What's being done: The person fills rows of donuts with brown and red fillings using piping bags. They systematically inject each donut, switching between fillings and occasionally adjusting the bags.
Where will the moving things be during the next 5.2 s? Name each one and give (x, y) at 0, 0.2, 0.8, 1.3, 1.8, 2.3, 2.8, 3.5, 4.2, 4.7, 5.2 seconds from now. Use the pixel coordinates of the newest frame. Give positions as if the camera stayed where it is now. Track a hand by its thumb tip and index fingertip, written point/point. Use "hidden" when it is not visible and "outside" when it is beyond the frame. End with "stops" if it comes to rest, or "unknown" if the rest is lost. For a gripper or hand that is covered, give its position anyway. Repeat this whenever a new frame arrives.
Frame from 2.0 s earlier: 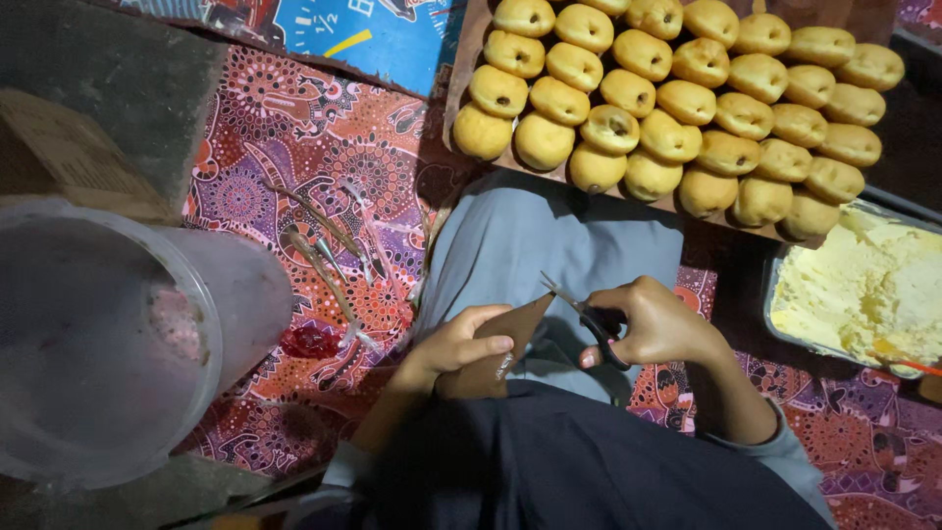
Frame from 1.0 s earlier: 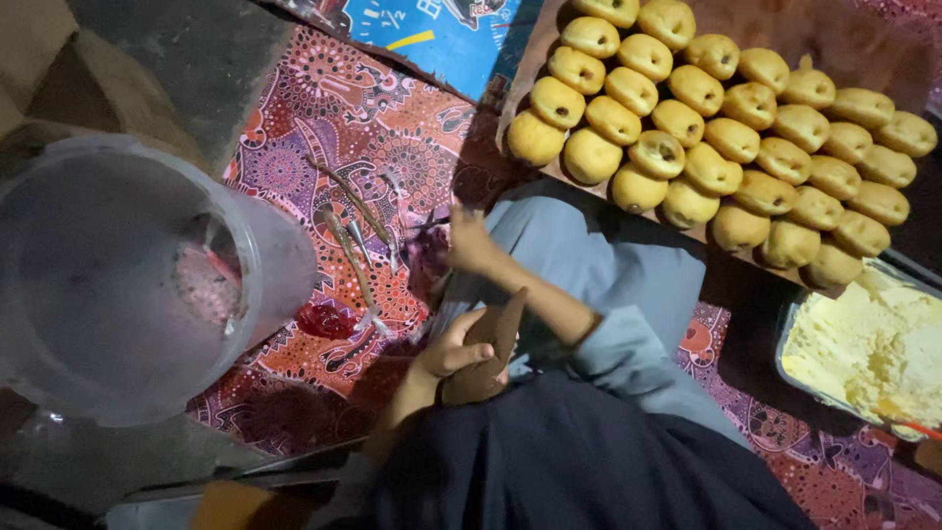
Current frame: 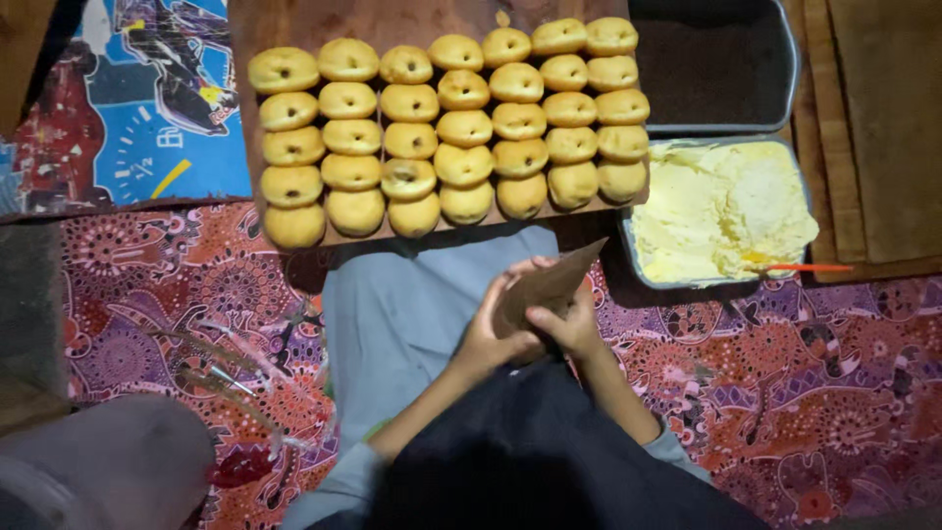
brown filling piping bag: (540, 294) (556, 267) (582, 224) (583, 222) (584, 223) (589, 227) (593, 199) (585, 189) (603, 194) (599, 137) (589, 133)
left hand: (530, 333)/(516, 266) (570, 305)/(556, 269) (605, 255)/(605, 241) (597, 239)/(599, 225) (591, 233)/(601, 226) (602, 246)/(603, 231) (613, 222)/(613, 206) (594, 196)/(600, 189) (622, 211)/(623, 205) (620, 149)/(636, 142) (605, 147)/(617, 141)
right hand: (530, 314)/(543, 262) (546, 235)/(551, 208) (537, 177)/(556, 173) (534, 174)/(565, 184) (542, 164)/(562, 180) (546, 180)/(551, 185) (546, 152)/(556, 141) (535, 141)/(554, 149) (558, 150)/(571, 134) (539, 104)/(545, 91) (538, 105)/(537, 100)

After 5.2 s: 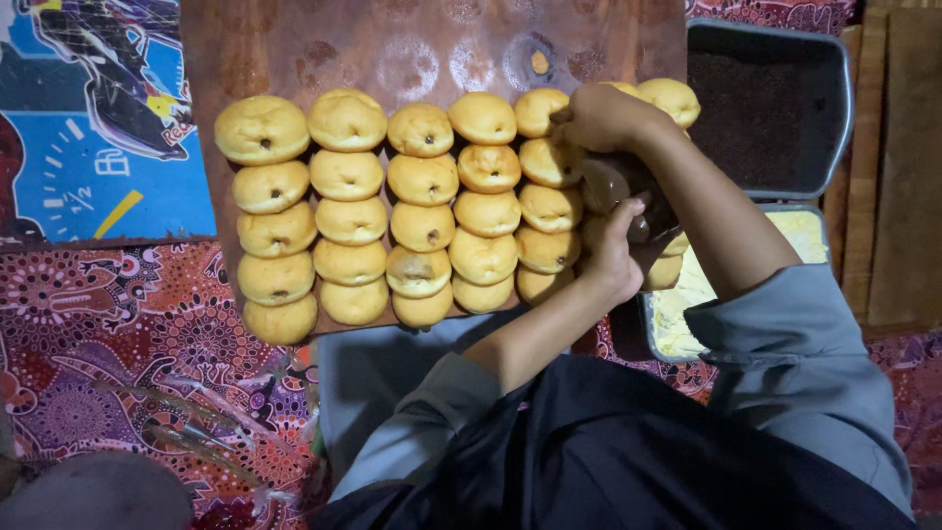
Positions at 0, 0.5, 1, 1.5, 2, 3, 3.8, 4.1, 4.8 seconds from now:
brown filling piping bag: (618, 180) (629, 196) (670, 332) (642, 354) (641, 348) (657, 352) (668, 323) (666, 319) (699, 308)
left hand: (637, 204)/(651, 193) (649, 215)/(659, 204) (681, 391)/(655, 337) (653, 403)/(634, 360) (652, 389)/(632, 346) (665, 395)/(652, 354) (691, 364)/(669, 317) (690, 357)/(670, 311) (719, 352)/(700, 316)
right hand: (560, 138)/(558, 125) (571, 150)/(586, 145) (655, 288)/(660, 264) (627, 312)/(629, 297) (625, 295)/(622, 290) (651, 300)/(660, 283) (648, 260)/(659, 258) (646, 239)/(651, 251) (674, 248)/(684, 231)

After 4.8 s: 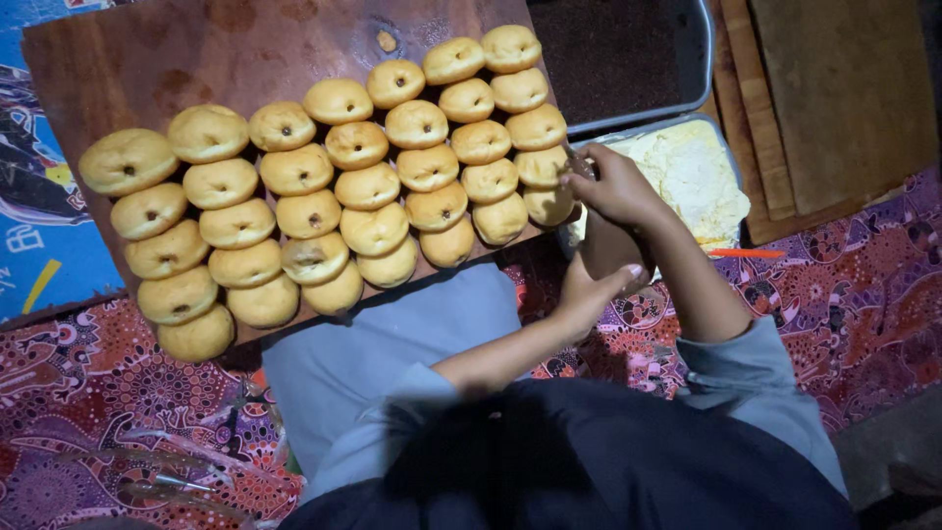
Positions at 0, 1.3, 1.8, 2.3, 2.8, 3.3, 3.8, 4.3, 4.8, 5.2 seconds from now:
brown filling piping bag: (605, 233) (618, 204) (623, 204) (618, 198) (610, 167) (603, 160) (625, 162) (615, 168) (627, 150) (605, 116)
left hand: (632, 268)/(612, 241) (640, 234)/(630, 212) (652, 230)/(635, 204) (644, 224)/(629, 200) (642, 188)/(632, 172) (626, 180)/(619, 170) (653, 192)/(644, 177) (643, 191)/(640, 184) (655, 177)/(644, 161) (635, 134)/(631, 131)
right hand: (564, 181)/(573, 165) (564, 173)/(567, 161) (566, 171)/(572, 163) (560, 161)/(573, 161) (555, 131)/(573, 127) (544, 111)/(556, 115) (567, 126)/(576, 104) (551, 133)/(565, 129) (559, 115)/(582, 113) (545, 85)/(563, 81)

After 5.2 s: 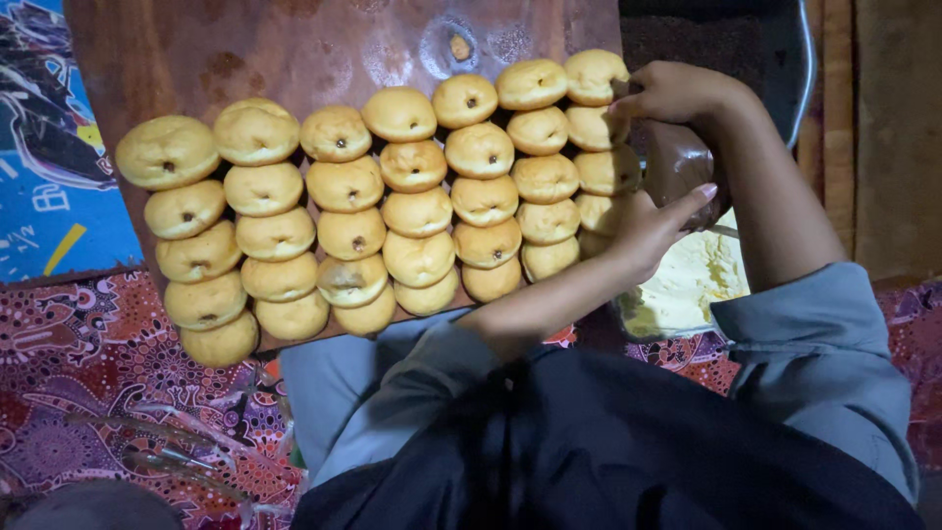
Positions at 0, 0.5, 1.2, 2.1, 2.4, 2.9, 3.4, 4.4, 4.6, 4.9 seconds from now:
brown filling piping bag: (676, 162) (672, 161) (619, 281) (242, 506) (236, 528) (237, 526) outside outside stops
left hand: (709, 194)/(703, 185) (697, 190)/(692, 184) (628, 333)/(600, 306) (228, 514)/outside outside (194, 525)/outside (225, 512)/outside (272, 472)/(244, 476) (302, 494)/(275, 488) (359, 457)/(370, 450)
right hand: (614, 116)/(632, 111) (615, 95)/(627, 98) (608, 263)/(589, 214) (357, 418)/(338, 400) (351, 406)/(336, 387) (347, 407)/(333, 393) (359, 395)/(346, 381) (285, 459)/(279, 460) (278, 480)/(263, 449) (327, 512)/(304, 433)

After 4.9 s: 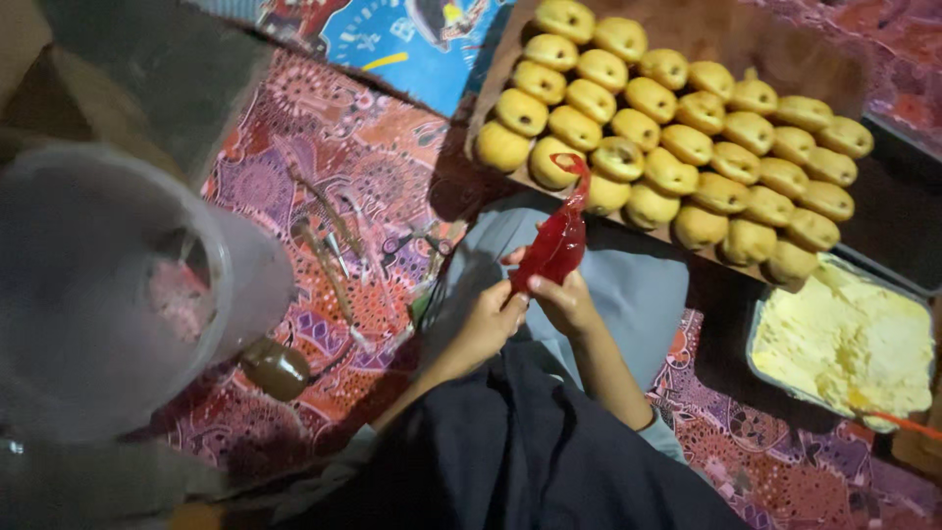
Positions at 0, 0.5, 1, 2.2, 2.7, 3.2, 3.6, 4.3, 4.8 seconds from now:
red filling piping bag: (555, 247) (721, 294) (770, 259) (565, 232) (549, 232) (547, 227) stops
left hand: (526, 294)/(531, 299) (647, 309)/(643, 329) (665, 312)/(655, 323) (535, 351)/(531, 358) (529, 350)/(525, 359) (523, 338)/(523, 350) (524, 339)/(523, 348) (522, 340)/(522, 350) (525, 331)/(528, 337)
right hand: (533, 280)/(538, 226) (651, 329)/(630, 282) (704, 279)/(677, 292) (543, 242)/(543, 226) (536, 228)/(537, 217) (537, 213)/(538, 206) (536, 216)/(539, 212) (539, 212)/(540, 212) (544, 211)/(544, 207)

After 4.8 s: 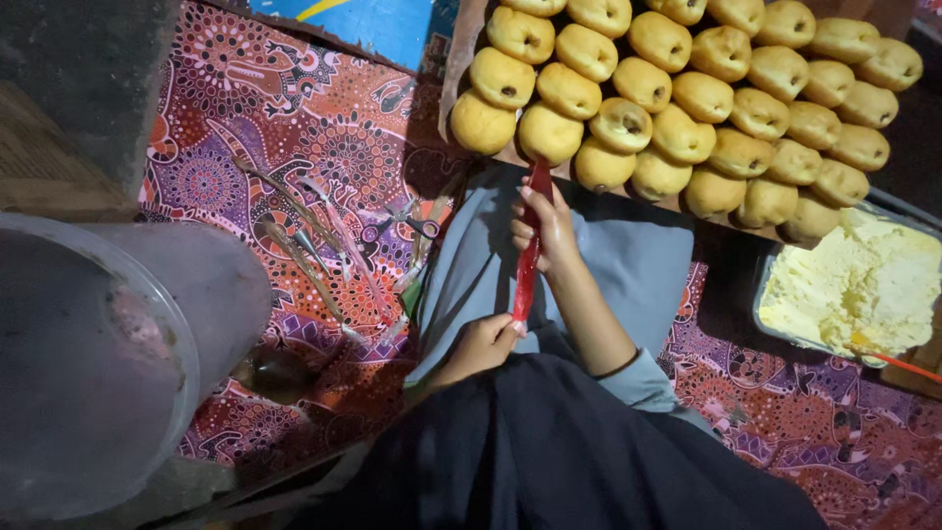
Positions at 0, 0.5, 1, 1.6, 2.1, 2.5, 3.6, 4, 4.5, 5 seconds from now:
red filling piping bag: (531, 234) (542, 242) (530, 227) (579, 266) (598, 284) (588, 265) (562, 238) (557, 241) (557, 240) (577, 254)
left hand: (516, 324)/(520, 328) (495, 202)/(502, 190) (498, 220)/(514, 215) (531, 180)/(522, 151) (554, 168)/(527, 147) (555, 165)/(524, 131) (548, 176)/(522, 143) (535, 176)/(519, 147) (532, 176)/(520, 145) (525, 179)/(518, 146)
right hand: (527, 190)/(527, 182) (532, 203)/(530, 194) (526, 182)/(526, 183) (576, 244)/(570, 228) (595, 264)/(587, 245) (581, 232)/(570, 218) (561, 183)/(554, 194) (554, 189)/(549, 206) (553, 186)/(551, 203) (573, 208)/(568, 224)

